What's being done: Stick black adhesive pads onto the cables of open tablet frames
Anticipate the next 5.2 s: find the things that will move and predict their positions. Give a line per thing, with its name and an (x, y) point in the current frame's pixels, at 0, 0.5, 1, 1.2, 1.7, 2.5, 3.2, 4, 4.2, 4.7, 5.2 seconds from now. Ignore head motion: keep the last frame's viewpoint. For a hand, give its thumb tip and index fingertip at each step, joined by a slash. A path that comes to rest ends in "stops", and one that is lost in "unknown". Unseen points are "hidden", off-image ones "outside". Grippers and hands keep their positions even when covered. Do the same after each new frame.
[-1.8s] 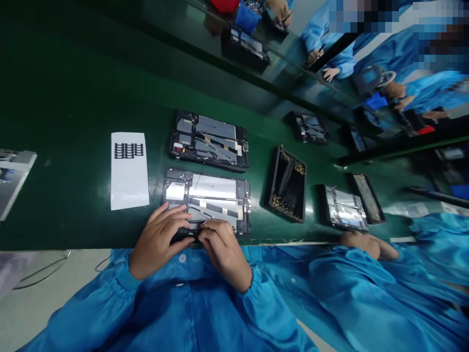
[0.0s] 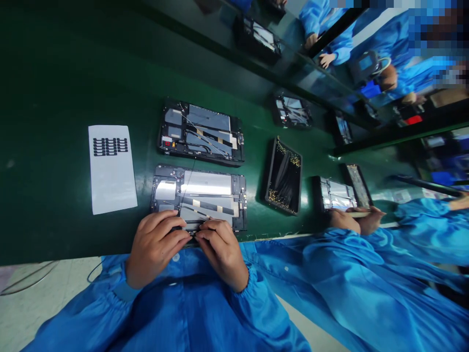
small black adhesive pad: hidden hidden hidden hidden (105, 151) (230, 228) (227, 226) (230, 229) (230, 229) (230, 229) hidden
left hand: (185, 236)/(188, 237) (184, 237)/(189, 239) (157, 224)/(161, 216) (121, 187)/(110, 155) (126, 185)/(98, 145) (225, 233)/(227, 228) (224, 231)/(224, 233) (226, 229)/(225, 233) (226, 229)/(225, 233) (222, 234)/(227, 232) (220, 237)/(224, 237)
right hand: (199, 238)/(195, 237) (200, 241)/(192, 236) (195, 251)/(189, 239) (159, 212)/(148, 202) (107, 154)/(110, 155) (237, 237)/(233, 234) (230, 234)/(225, 231) (234, 233)/(232, 231) (235, 233)/(232, 232) (236, 238)/(235, 231) (227, 242)/(226, 230)

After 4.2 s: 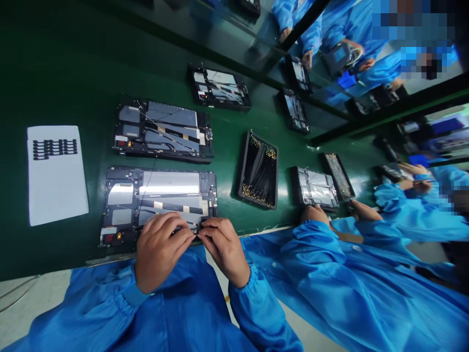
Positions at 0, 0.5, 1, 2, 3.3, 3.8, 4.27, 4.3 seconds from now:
open tablet frame: (160, 206) (160, 206) (160, 206) (162, 128) (158, 130) stops
open tablet frame: (220, 87) (220, 87) (220, 87) (220, 87) (170, 208) (162, 203) stops
left hand: (191, 233)/(191, 237) (187, 238)/(192, 237) (187, 242)/(189, 242) (127, 150)/(119, 125) (64, 257)/(60, 220) (29, 194)/(35, 164) (54, 187)/(28, 142) (54, 186)/(28, 142)
right hand: (202, 236)/(198, 235) (204, 242)/(200, 234) (197, 246)/(193, 233) (203, 161)/(203, 146) (225, 219)/(223, 202) (133, 214)/(128, 207) (46, 170)/(44, 173) (45, 169)/(45, 172)

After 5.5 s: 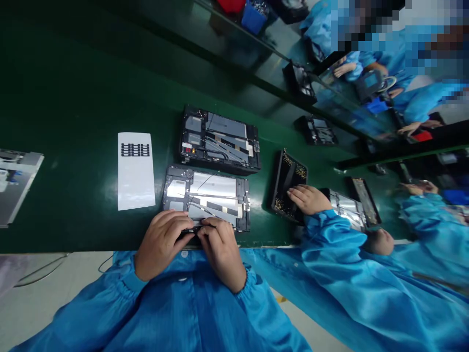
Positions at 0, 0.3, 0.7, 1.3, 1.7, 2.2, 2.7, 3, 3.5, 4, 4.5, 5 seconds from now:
small black adhesive pad: hidden hidden hidden hidden hidden hidden (130, 155) (128, 153) (246, 234) (233, 228) stops
left hand: (191, 234)/(194, 227) (192, 234)/(194, 226) (191, 233)/(196, 227) (195, 231)/(196, 231) (194, 231)/(196, 232) (153, 210)/(158, 203) (136, 176)/(125, 141) (137, 174)/(124, 137) (157, 182)/(156, 164) (229, 230)/(230, 228) stops
right hand: (202, 234)/(197, 233) (201, 233)/(197, 232) (201, 233)/(197, 232) (205, 234)/(202, 232) (205, 233)/(201, 231) (203, 244)/(197, 231) (136, 160)/(136, 161) (133, 155)/(133, 157) (251, 239)/(247, 239) (237, 233)/(232, 230) (237, 233)/(233, 232) (240, 232)/(238, 229)

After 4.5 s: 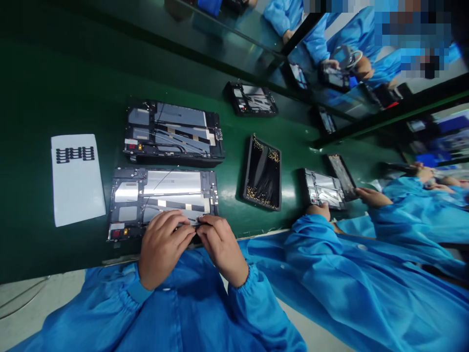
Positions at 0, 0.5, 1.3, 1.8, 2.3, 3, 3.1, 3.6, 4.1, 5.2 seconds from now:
open tablet frame: (163, 202) (163, 202) (163, 202) (163, 202) (163, 202) (163, 202) (163, 202) (167, 203) (164, 213) (167, 132)
open tablet frame: (253, 100) (253, 100) (253, 100) (253, 100) (253, 100) (253, 100) (253, 100) (253, 100) (253, 100) (178, 83)
left hand: (193, 231)/(194, 233) (195, 229)/(194, 232) (184, 237)/(184, 235) (148, 238)/(149, 234) (173, 232)/(166, 232) (154, 241)/(153, 237) (153, 241)/(153, 235) (140, 244)/(133, 220) (116, 251)/(108, 217) (143, 61)/(145, 70)
right hand: (202, 234)/(197, 233) (205, 232)/(202, 230) (202, 243)/(199, 229) (198, 246)/(195, 230) (202, 232)/(205, 225) (201, 234)/(206, 225) (201, 234)/(206, 225) (204, 236)/(219, 212) (214, 237)/(222, 218) (208, 82)/(210, 84)

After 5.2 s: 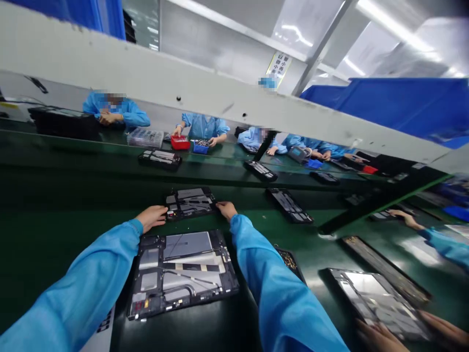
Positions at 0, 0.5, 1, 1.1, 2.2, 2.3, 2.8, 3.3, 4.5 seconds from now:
open tablet frame: (191, 202) (181, 233) outside outside stops
left hand: (168, 205)/(168, 207) (109, 292)/(111, 248) outside outside outside/(101, 320) outside/(95, 345) outside outside outside
right hand: (213, 200)/(215, 199) (240, 255)/(235, 240) outside outside outside outside outside outside outside

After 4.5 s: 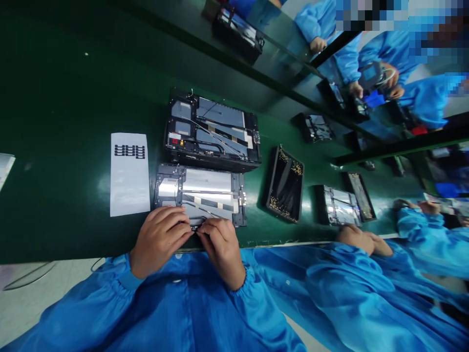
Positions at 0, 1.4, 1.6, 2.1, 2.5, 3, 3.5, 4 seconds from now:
small black adhesive pad: hidden hidden hidden (133, 166) (156, 174) (233, 227) (227, 224) (228, 222)
left hand: (191, 230)/(191, 232) (168, 229)/(170, 226) (131, 194)/(134, 177) (126, 189)/(121, 156) (124, 185)/(125, 157) (219, 234)/(222, 230) (224, 225)/(225, 225) (225, 225)/(226, 228)
right hand: (201, 233)/(197, 232) (199, 243)/(193, 232) (183, 232)/(178, 220) (137, 170)/(139, 171) (161, 178)/(158, 182) (236, 232)/(231, 230) (231, 229)/(225, 226) (232, 229)/(224, 226)

